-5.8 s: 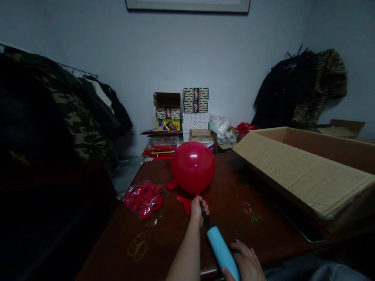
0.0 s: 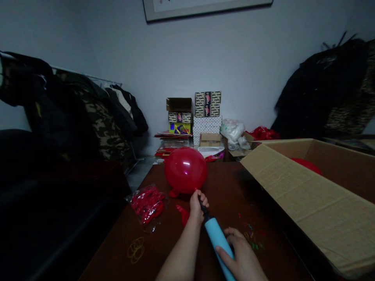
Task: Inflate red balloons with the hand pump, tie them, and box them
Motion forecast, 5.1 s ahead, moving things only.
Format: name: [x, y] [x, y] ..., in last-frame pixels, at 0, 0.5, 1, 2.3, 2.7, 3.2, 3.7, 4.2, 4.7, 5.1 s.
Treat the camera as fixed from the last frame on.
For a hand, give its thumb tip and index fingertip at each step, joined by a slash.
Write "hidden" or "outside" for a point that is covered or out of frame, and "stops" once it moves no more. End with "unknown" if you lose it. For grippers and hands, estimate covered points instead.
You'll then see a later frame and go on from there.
inflated red balloon: [186, 170] [191, 173] [195, 174] [183, 169] [185, 166] [192, 154] [206, 175] [189, 176] [194, 176] [188, 168]
light blue hand pump: [219, 242] [220, 247] [222, 250] [219, 248] [219, 244] stops
left hand: [199, 189]/[200, 195] [200, 192]/[202, 199] [202, 192]/[204, 200] [195, 190]/[194, 195] [192, 186]/[193, 193] [188, 186]/[192, 196] [182, 190]/[185, 193] [183, 191]/[186, 191] [191, 187]/[194, 186] [197, 188]/[199, 188]
right hand: [219, 245]/[223, 248] [212, 233]/[216, 230] [209, 223]/[211, 220] [211, 225]/[214, 225] [209, 201]/[202, 191] [188, 188]/[185, 185] [187, 188]/[188, 188] [188, 189]/[186, 189] [202, 186]/[199, 173] [235, 193]/[236, 191]

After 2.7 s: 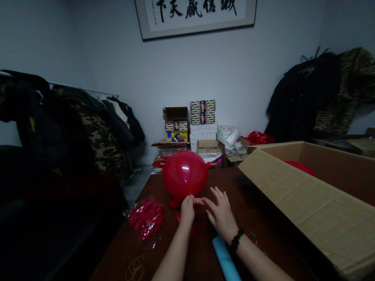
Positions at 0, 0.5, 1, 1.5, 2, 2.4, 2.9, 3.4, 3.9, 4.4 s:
inflated red balloon: [185, 176] [191, 163] [207, 184] [189, 186] [195, 185] [188, 177] [190, 187] [195, 190] [177, 208] [171, 217]
left hand: [193, 195]/[194, 203] [189, 196]/[193, 206] [183, 201]/[186, 204] [184, 202]/[187, 201] [192, 197]/[195, 196] [198, 198]/[200, 198] [200, 205]/[203, 205] [195, 200]/[197, 200] [186, 197]/[189, 198] [186, 199]/[189, 201]
right hand: [211, 211]/[203, 201] [189, 199]/[186, 195] [188, 198]/[189, 199] [189, 199]/[187, 199] [203, 195]/[199, 182] [236, 200]/[236, 198] [238, 221]/[239, 218] [213, 205]/[212, 205] [192, 196]/[191, 196] [191, 197]/[191, 197]

